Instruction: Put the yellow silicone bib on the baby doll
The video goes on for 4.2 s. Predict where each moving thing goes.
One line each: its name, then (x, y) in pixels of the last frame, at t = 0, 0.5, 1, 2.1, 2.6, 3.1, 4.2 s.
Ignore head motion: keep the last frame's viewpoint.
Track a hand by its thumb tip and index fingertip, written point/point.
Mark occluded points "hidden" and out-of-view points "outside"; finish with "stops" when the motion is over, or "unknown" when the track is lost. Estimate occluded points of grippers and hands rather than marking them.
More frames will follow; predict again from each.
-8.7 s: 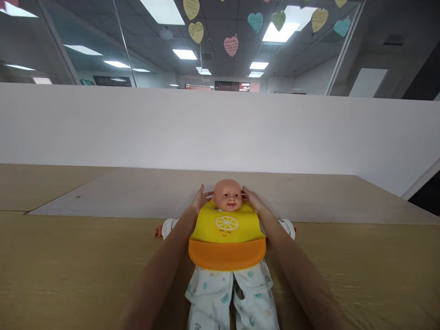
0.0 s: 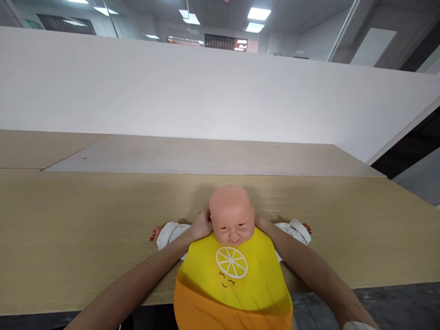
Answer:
yellow silicone bib with orange pocket: hidden (230, 277) (229, 278) (224, 276) (226, 287) (310, 245) (341, 220)
baby doll in white patterned pajamas: hidden (232, 215) (233, 213) (238, 278) stops

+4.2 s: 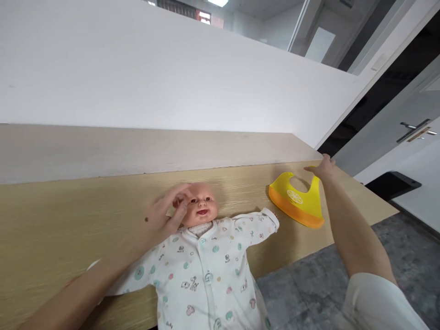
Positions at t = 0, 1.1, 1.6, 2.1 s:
left hand: (184, 201)/(190, 187) (183, 199)/(189, 191) (180, 199)/(189, 192) (175, 198)/(186, 193)
right hand: (304, 168)/(321, 156) (292, 181)/(293, 186) (290, 183)/(293, 184) (287, 179)/(283, 179)

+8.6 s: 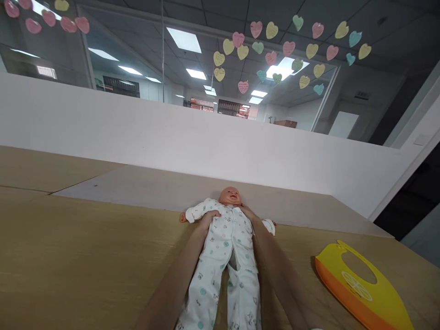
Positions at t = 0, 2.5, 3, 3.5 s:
left hand: (217, 205)/(219, 207) (195, 225)/(194, 224) (197, 228)/(201, 221) unknown

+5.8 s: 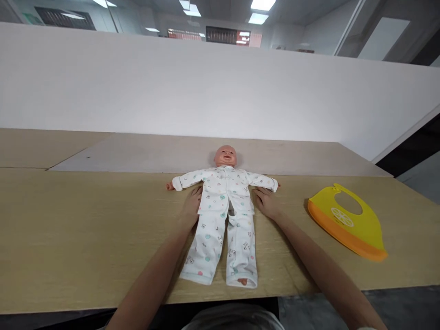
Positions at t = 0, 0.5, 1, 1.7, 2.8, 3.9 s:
right hand: (257, 197)/(251, 194) (199, 280)/(201, 254) (189, 289)/(195, 292) (249, 183)/(245, 184) (250, 192)/(245, 188) (264, 185)/(263, 175)

